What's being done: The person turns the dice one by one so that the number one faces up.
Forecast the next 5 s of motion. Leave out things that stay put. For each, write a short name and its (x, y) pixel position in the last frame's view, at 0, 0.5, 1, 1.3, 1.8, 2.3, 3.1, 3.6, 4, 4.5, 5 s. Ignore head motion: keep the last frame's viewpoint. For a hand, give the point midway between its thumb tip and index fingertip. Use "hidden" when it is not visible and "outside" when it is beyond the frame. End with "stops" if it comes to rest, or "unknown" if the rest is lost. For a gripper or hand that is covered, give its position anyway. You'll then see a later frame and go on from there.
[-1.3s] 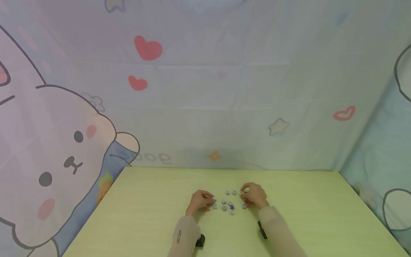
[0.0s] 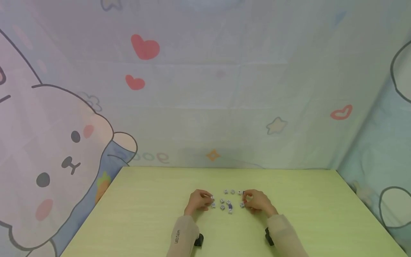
small red die: (245, 201) (247, 200) (248, 201) (248, 202) (248, 201) (248, 201) (247, 200) (248, 201) (247, 200) (246, 198) (238, 191)
right hand: (240, 198) (242, 198) (243, 199) (243, 199) (242, 199) (242, 198) (242, 198) (242, 197) (241, 196) (242, 195) (233, 187)

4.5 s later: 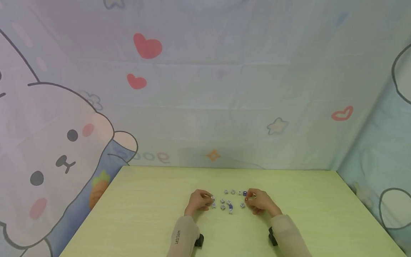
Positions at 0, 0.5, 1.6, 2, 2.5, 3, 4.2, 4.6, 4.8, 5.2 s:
small red die: (247, 198) (238, 191) hidden hidden hidden hidden (234, 193) stops
small white die: (233, 192) (233, 192) (233, 192) (231, 191) (233, 192) (234, 192) (253, 203) stops
right hand: (242, 195) (234, 187) (231, 186) (228, 185) (227, 187) (230, 187) (247, 199) stops

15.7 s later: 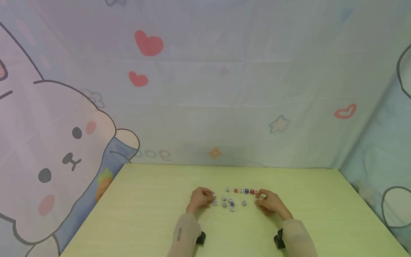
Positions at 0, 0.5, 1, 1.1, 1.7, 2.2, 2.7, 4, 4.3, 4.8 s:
small white die: (257, 200) (256, 199) (252, 195) (248, 192) (232, 189) (231, 189) hidden (231, 191) stops
small white die: (227, 190) (227, 190) (227, 190) (227, 190) (227, 190) (227, 190) (228, 189) (254, 201) stops
right hand: (251, 196) (251, 195) (247, 192) (243, 189) (228, 185) (228, 186) (224, 186) (250, 197) stops

